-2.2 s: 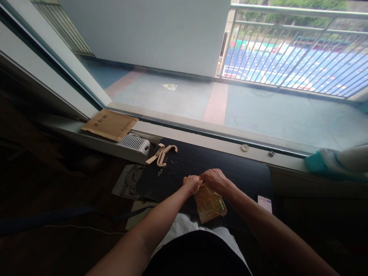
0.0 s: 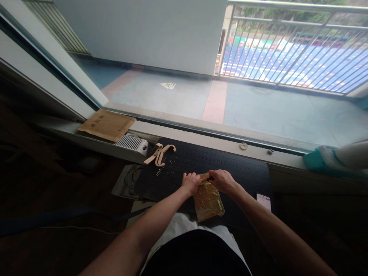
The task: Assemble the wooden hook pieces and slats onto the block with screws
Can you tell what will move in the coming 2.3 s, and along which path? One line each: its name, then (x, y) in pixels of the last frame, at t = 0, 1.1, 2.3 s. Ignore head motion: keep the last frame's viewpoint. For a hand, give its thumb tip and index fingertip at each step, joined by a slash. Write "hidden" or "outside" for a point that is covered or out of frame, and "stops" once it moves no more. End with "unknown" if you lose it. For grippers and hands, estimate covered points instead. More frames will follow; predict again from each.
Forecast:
left hand: (197, 183)/(198, 181) (199, 182)/(198, 180) (195, 184)/(190, 172)

